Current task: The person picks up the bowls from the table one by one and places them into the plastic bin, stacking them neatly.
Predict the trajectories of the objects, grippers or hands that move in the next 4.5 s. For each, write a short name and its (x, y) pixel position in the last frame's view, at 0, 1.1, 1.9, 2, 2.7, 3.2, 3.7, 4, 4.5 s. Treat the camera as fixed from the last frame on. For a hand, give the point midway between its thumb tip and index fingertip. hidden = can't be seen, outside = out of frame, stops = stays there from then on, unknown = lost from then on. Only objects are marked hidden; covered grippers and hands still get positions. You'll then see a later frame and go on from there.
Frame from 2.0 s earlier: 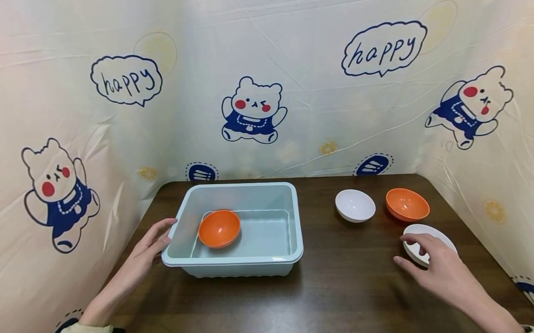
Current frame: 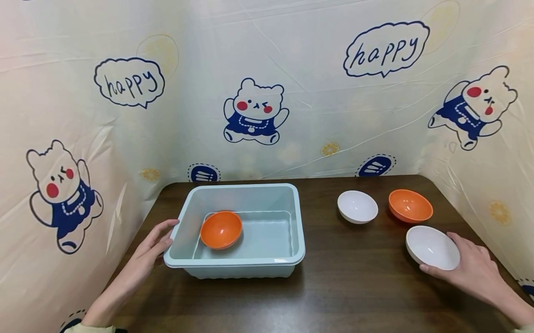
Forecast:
white bowl: (432, 248) (432, 248) (428, 249) (427, 249) (421, 249) (418, 248) (414, 246) (411, 245) (406, 243)
right hand: (431, 249) (430, 249) (425, 246) (423, 247) (417, 247) (415, 248) (411, 246) (407, 246) (401, 244)

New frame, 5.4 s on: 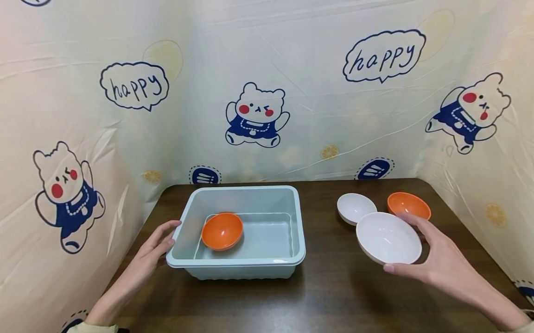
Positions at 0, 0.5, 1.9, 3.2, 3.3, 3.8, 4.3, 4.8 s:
white bowl: (389, 239) (380, 236) (359, 233) (335, 224) (333, 224) (326, 220) (317, 217) (303, 212)
right hand: (383, 240) (374, 238) (353, 234) (331, 224) (329, 223) (322, 219) (313, 216) (298, 211)

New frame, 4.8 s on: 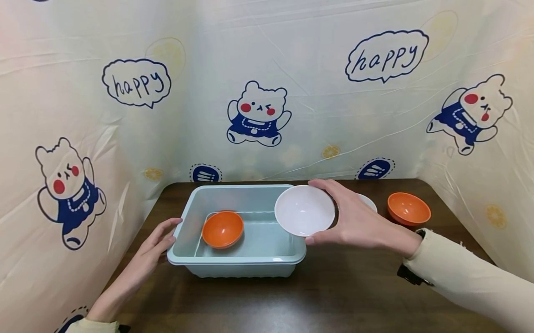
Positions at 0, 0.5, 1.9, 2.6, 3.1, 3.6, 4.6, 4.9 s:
white bowl: (305, 211) (293, 209) (253, 198) (234, 201) (221, 202) (216, 202) (210, 206) (208, 210)
right hand: (300, 210) (287, 207) (246, 197) (228, 200) (215, 201) (210, 200) (205, 204) (203, 209)

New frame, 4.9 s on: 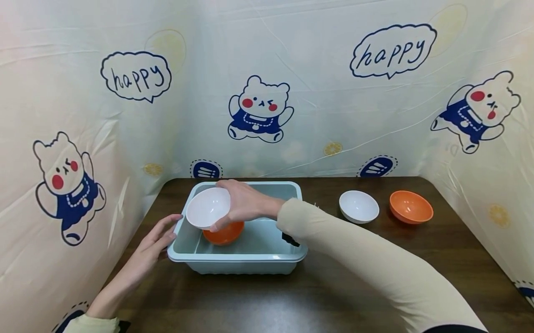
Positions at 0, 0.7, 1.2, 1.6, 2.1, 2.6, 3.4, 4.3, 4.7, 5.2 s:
white bowl: (209, 207) (211, 213) (213, 215) (215, 218) (215, 218) (217, 219) (218, 220) (219, 222) stops
right hand: (204, 206) (206, 213) (208, 213) (210, 215) (210, 218) (211, 220) (213, 221) (214, 222) stops

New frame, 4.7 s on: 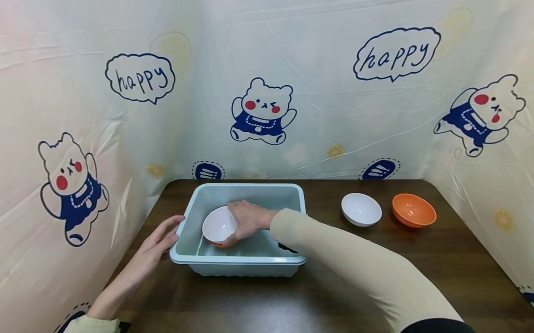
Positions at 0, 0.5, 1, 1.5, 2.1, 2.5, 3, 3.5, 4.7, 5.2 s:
right hand: (216, 225) (217, 226) (217, 228) (217, 225) (216, 219) (215, 208) (220, 214) (238, 219) (275, 225) (294, 232)

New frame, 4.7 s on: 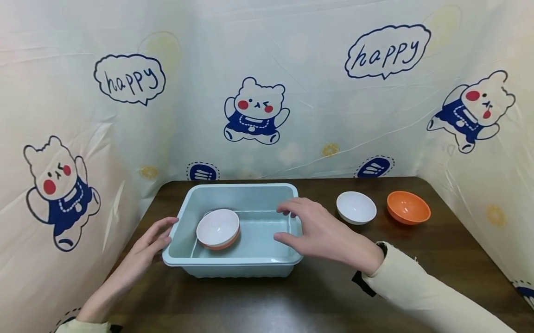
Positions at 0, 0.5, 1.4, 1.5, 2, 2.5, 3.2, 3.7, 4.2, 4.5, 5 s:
right hand: (268, 226) (287, 232) (313, 240) (318, 241) (336, 235) (348, 227) (355, 214) (353, 211) (353, 207) (351, 208) (349, 208)

